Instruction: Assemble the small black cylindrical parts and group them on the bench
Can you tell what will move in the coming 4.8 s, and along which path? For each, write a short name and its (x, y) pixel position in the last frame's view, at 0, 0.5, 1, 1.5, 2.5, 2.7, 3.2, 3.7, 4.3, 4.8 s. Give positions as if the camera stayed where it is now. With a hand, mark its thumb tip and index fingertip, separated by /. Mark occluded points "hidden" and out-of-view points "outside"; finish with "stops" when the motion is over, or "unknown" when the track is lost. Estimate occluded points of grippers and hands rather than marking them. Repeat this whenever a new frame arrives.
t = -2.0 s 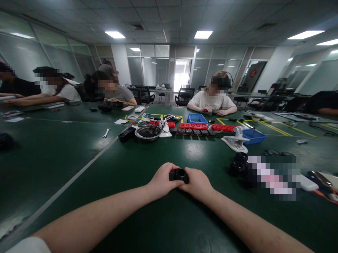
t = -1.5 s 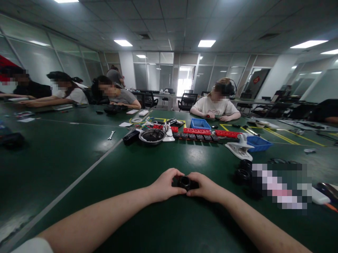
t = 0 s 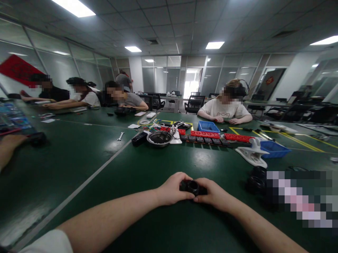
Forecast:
left hand: (194, 198)/(193, 184) (193, 196)/(192, 182) (192, 192)/(192, 181) (192, 192)/(193, 181) (193, 194)/(193, 184) (193, 192)/(192, 184) (193, 190)/(195, 179) (193, 188)/(192, 178) (194, 190)/(191, 170) (194, 191)/(188, 168)
right hand: (194, 199)/(193, 192) (194, 200)/(190, 184) (190, 194)/(197, 190) (197, 200)/(195, 190) (193, 199)/(198, 192) (189, 195)/(198, 189) (197, 198)/(192, 185) (187, 197)/(195, 187) (318, 148)/(321, 152) (316, 172)/(311, 173)

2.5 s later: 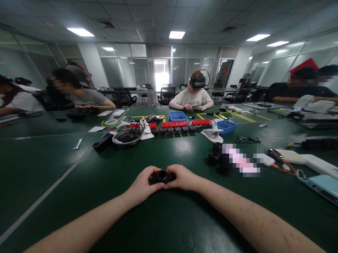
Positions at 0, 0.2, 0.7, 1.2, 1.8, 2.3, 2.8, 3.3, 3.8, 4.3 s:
black-framed eyeglasses: (248, 139) (248, 139) (248, 139) (248, 139) (248, 139) (243, 137) (169, 142) (140, 137) (146, 142) hidden
left hand: (163, 183)/(162, 174) (163, 181)/(161, 174) (162, 180)/(163, 169) (162, 178)/(161, 169) (162, 179)/(159, 161) (160, 181)/(157, 160) (144, 144)/(150, 127) (85, 135)/(127, 131) (24, 112)/(117, 109) (146, 164)/(150, 161)
right hand: (164, 188)/(168, 180) (160, 185)/(168, 177) (167, 186)/(162, 175) (158, 187)/(166, 176) (249, 120)/(251, 122) (251, 137)/(249, 139) (176, 144)/(173, 147) (148, 141)/(144, 146) (154, 145)/(150, 150) unknown

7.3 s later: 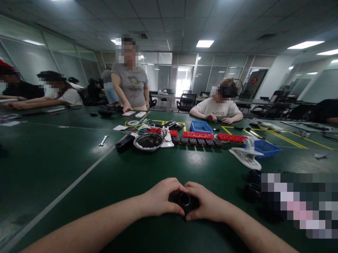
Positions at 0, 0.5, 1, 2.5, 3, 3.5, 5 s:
right hand: (186, 224)/(179, 198) (178, 214)/(186, 201) (181, 218)/(186, 201) unknown

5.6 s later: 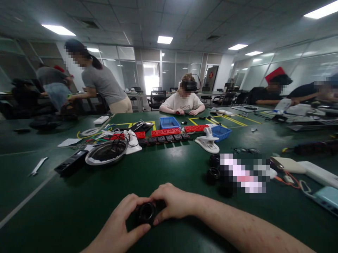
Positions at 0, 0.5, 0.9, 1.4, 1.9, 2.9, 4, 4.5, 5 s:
black cylindrical threaded part: (146, 212) (149, 208) (148, 209) (143, 211) (37, 200) (35, 197) (35, 197) (37, 193) (36, 198)
black round ring: (147, 214) (149, 210) (150, 209) (156, 191) (155, 195) (160, 198) (159, 198) (159, 200) hidden
left hand: (148, 222)/(152, 204) (145, 215)/(151, 196) (146, 226)/(148, 194) (144, 223)/(146, 209) (50, 202)/(48, 198) (92, 223)/(101, 204) (39, 184)/(46, 170) (49, 194)/(53, 174) (136, 241)/(142, 202)
right hand: (154, 226)/(152, 211) (152, 228)/(145, 201) (148, 231)/(146, 193) (156, 202)/(153, 183) (153, 204)/(150, 186) (155, 204)/(152, 188) (154, 203)/(151, 198) (154, 204)/(151, 198) (215, 139)/(217, 135)

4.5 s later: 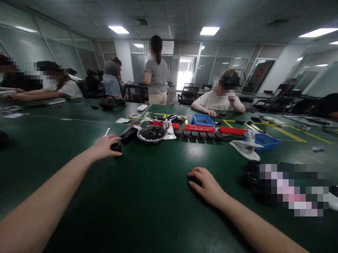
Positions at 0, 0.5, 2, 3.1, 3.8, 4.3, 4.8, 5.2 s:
black round ring: (194, 181) hidden (186, 192) (187, 189) (187, 185) stops
black cylindrical threaded part: hidden (259, 168) (190, 190) (190, 186) (189, 183) stops
left hand: (121, 151)/(121, 138) (174, 201)/(180, 177) (188, 199)/(189, 189) (187, 195)/(191, 176) (186, 189)/(190, 179) (186, 190)/(187, 179) (184, 189)/(191, 179) (187, 192)/(187, 181)
right hand: (190, 182)/(187, 177) (265, 142)/(266, 139) (183, 207)/(191, 191) (190, 205)/(184, 182) (186, 203)/(185, 182) (183, 199)/(190, 185) (189, 201)/(185, 185) (182, 199)/(190, 185)

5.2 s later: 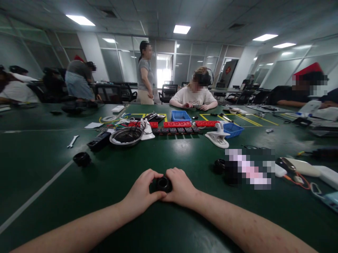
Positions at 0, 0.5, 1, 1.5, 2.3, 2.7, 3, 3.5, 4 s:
left hand: (164, 191)/(164, 180) (162, 192)/(168, 178) (162, 189)/(166, 177) (163, 190)/(164, 178) (163, 192)/(164, 181) (164, 195)/(166, 176) (165, 196)/(162, 182) (161, 201)/(166, 181) (162, 197)/(164, 182)
right hand: (160, 199)/(168, 183) (169, 200)/(163, 185) (163, 200)/(163, 180) (161, 200)/(168, 184) (160, 201)/(169, 185) (168, 201)/(163, 185) (164, 201)/(167, 186) (169, 202)/(163, 189) (161, 209)/(162, 184)

